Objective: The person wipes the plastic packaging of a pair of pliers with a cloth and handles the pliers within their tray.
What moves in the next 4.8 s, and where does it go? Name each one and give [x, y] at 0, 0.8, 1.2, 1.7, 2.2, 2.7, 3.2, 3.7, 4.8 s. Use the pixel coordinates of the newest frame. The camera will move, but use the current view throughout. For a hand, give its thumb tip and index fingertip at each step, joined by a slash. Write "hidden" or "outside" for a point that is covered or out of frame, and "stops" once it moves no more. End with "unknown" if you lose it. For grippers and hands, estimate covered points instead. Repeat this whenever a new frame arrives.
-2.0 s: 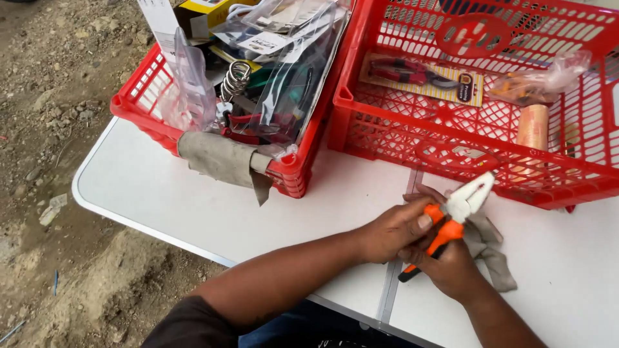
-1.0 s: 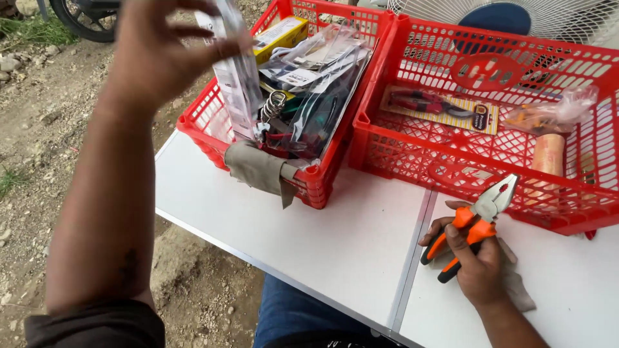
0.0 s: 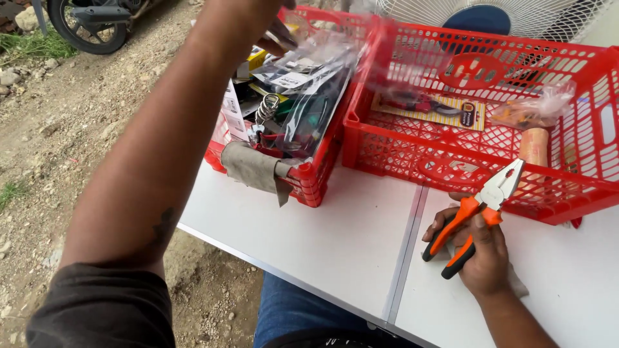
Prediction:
orange and black pliers: [478, 215] [522, 217] [507, 213] [460, 196] [465, 199] [450, 202] [435, 208] [428, 209] [437, 222]
clear plastic blister tray: [392, 58] [535, 217] [515, 204] [467, 196] [472, 197] [458, 199] [442, 204] [439, 204] [451, 217]
crumpled off-white wiping cloth: [515, 280] [515, 280] [515, 280] [515, 280] [515, 280] [515, 280] [515, 280] [515, 280] [474, 205]
left hand: outside [449, 264]/[465, 225] [462, 284]/[468, 227] [420, 263]/[430, 203] [429, 248]/[435, 204] [442, 241]/[444, 207] [437, 249]/[432, 211] [428, 241]/[428, 217] [435, 251]/[435, 216]
right hand: [480, 215]/[450, 198] [566, 224]/[525, 182] [520, 211]/[514, 187] [465, 219]/[533, 201] [462, 216]/[473, 188] [449, 220]/[453, 191] [436, 229]/[444, 196] [481, 217]/[484, 197] [454, 214]/[444, 191]

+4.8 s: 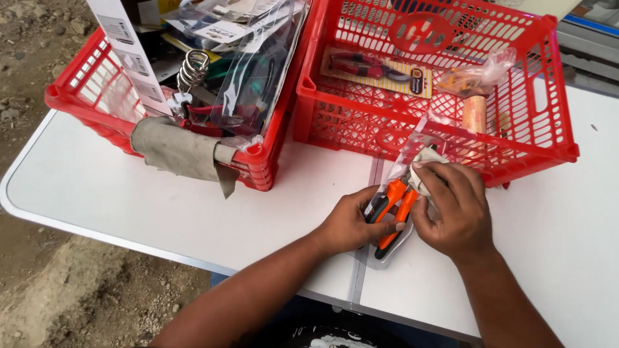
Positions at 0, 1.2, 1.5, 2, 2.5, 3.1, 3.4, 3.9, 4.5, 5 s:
orange and black pliers: [399, 196] [404, 193] [402, 195] [410, 204] [405, 194] [411, 204] [412, 204] [403, 195] stops
clear plastic blister tray: [408, 189] [413, 188] [410, 188] [419, 196] [413, 187] [420, 197] [421, 197] [412, 187] stops
crumpled off-white wiping cloth: [426, 174] [441, 177] [430, 176] [456, 178] [391, 211] [439, 176] [483, 178] [419, 222] [391, 232] [395, 214]
left hand: [399, 226]/[396, 190] [408, 226]/[403, 190] [407, 227]/[403, 189] [406, 234]/[410, 198] [390, 224]/[394, 197] [405, 236]/[406, 201] [407, 234]/[409, 199] [398, 222]/[399, 198] [381, 188]/[385, 209] [386, 190]/[398, 197]
right hand: [421, 190]/[413, 168] [430, 182]/[443, 164] [425, 184]/[429, 171] [458, 175]/[463, 164] [391, 225]/[389, 214] [436, 177]/[436, 166] [483, 166]/[489, 162] [413, 229]/[412, 215] [392, 243]/[391, 231] [396, 217]/[393, 207]

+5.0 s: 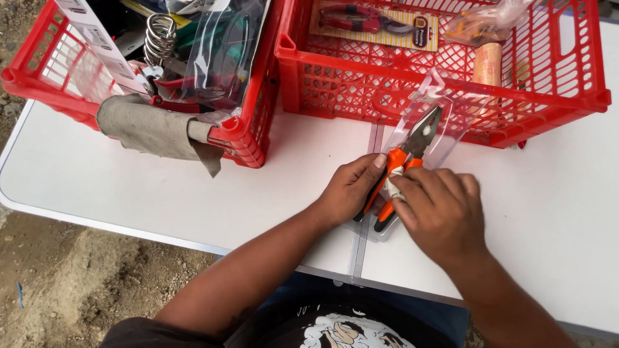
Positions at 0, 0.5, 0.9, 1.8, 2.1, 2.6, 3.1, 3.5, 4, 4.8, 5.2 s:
orange and black pliers: [402, 164] [394, 170] [412, 170] [400, 183] [406, 170] [412, 181] [406, 197] [404, 205] [405, 208] [404, 213] [403, 214]
clear plastic blister tray: [412, 157] [404, 162] [421, 162] [411, 168] [417, 164] [421, 174] [415, 189] [415, 197] [420, 201] [414, 207] [411, 207]
crumpled off-white wiping cloth: [396, 186] [413, 214] [378, 234] [403, 168] [383, 198] [468, 189] [502, 107] [462, 177] [426, 206] [429, 212] [427, 213]
green and white backing card: [97, 39] [97, 39] [97, 39] [97, 39] [97, 39] [97, 39] [97, 39] [97, 39] [97, 39] outside outside
left hand: [385, 161]/[400, 167] [378, 156]/[385, 179] [380, 158]/[392, 177] [380, 162]/[392, 179] [377, 158]/[384, 183] [399, 190]/[391, 187] [399, 198]/[391, 194] [399, 205]/[394, 193] [397, 205]/[386, 192] outside outside
right hand: [397, 189]/[393, 178] [374, 228]/[367, 226] [374, 237]/[378, 231] [406, 184]/[405, 181] [383, 213]/[374, 220] [493, 184]/[504, 158] [507, 101]/[504, 78] [476, 161]/[460, 161] [407, 189]/[398, 169] [401, 194]/[391, 180] [401, 194]/[393, 179]

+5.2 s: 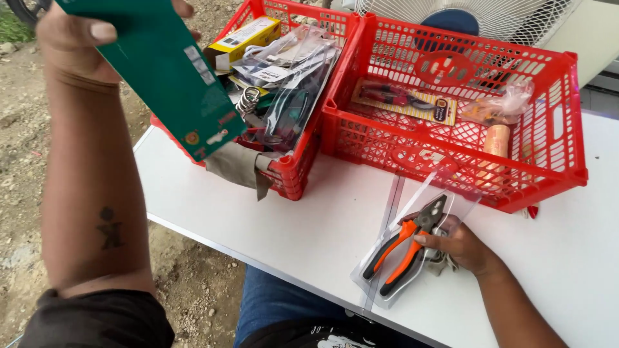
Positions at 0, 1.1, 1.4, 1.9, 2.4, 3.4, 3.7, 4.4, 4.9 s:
orange and black pliers: [409, 240] [416, 231] [416, 231] [416, 231] [423, 229] [423, 230] [422, 231] [422, 229] [433, 233]
clear plastic blister tray: [416, 235] [418, 234] [418, 234] [418, 234] [424, 232] [426, 231] [426, 231] [424, 231] [439, 233]
crumpled off-white wiping cloth: [440, 259] [487, 248] [490, 246] [495, 241] stops
green and white backing card: [169, 72] [398, 166] [428, 207] [546, 205] [556, 200] [571, 235] [562, 235] [546, 203] [581, 216]
left hand: [117, 42]/outside [421, 221]/[413, 131] [436, 275]/[436, 179] [402, 189]/[415, 180] [441, 261]/[414, 187] [431, 260]/[430, 192] [430, 260]/[431, 194] [428, 258]/[433, 190] [432, 270]/[454, 201]
right hand: [418, 239]/[412, 226] [457, 226]/[474, 220] [495, 202]/[485, 179] [593, 196]/[604, 188] [600, 194]/[614, 192] outside outside/[607, 198] [593, 183]/outside outside

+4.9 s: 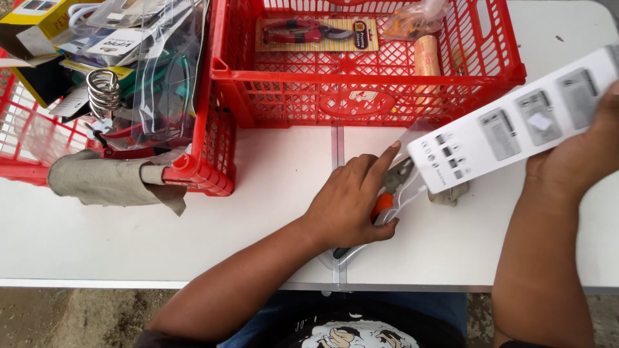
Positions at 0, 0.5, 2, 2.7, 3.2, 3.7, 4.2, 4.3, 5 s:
orange and black pliers: [382, 203] [364, 192] [360, 194] [360, 190] [357, 189] [367, 196] [357, 190] [358, 187] [328, 204]
clear plastic blister tray: [389, 200] [377, 187] [371, 190] [370, 187] [366, 188] [373, 195] [364, 189] [365, 187] [333, 192]
green and white backing card: [517, 121] [543, 116] [540, 118] [529, 118] [499, 115] [496, 118] [488, 111] [484, 111] [460, 142]
left hand: [392, 225]/[396, 147] [365, 218]/[394, 143] [364, 223]/[405, 156] [365, 216]/[399, 149] [361, 210]/[390, 140] [367, 216]/[398, 148] [360, 214]/[389, 143] [360, 215]/[390, 145] [378, 217]/[374, 153]
right hand: [608, 89]/[605, 72] outside/[618, 93] [613, 102]/[603, 105] [611, 99]/[601, 107] [580, 97]/[603, 88] [570, 93]/[593, 86] [547, 91]/[572, 84] [544, 91]/[576, 83] [517, 113]/[561, 107]

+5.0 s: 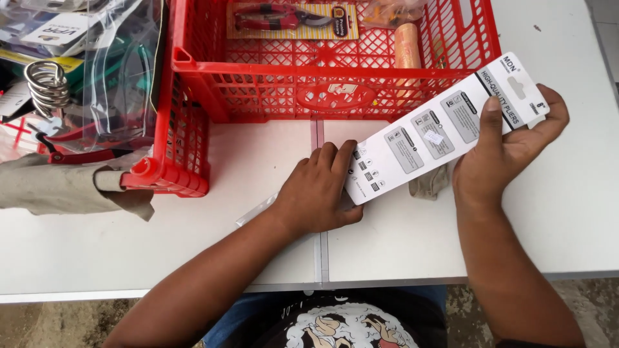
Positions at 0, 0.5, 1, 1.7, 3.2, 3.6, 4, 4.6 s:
orange and black pliers: [308, 202] [289, 213] [285, 216] [278, 226] [251, 223] [246, 224] [255, 227] [259, 229]
clear plastic blister tray: [309, 190] [293, 216] [288, 219] [285, 224] [247, 225] [239, 226] [248, 227] [257, 228]
green and white backing card: [440, 133] [440, 203] [454, 202] [460, 212] [399, 214] [379, 214] stops
left hand: [359, 211]/[354, 145] [332, 246]/[347, 179] [327, 248]/[344, 182] [334, 247]/[335, 181] [334, 253]/[341, 188] [341, 256]/[340, 185] [186, 233]/[183, 205] [229, 240]/[237, 212]
right hand: [497, 103]/[540, 97] [491, 197]/[533, 184] [504, 195]/[550, 186] [511, 212]/[553, 206] [462, 216]/[476, 206] [435, 219]/[448, 200] [440, 217]/[455, 198] [432, 215]/[448, 197]

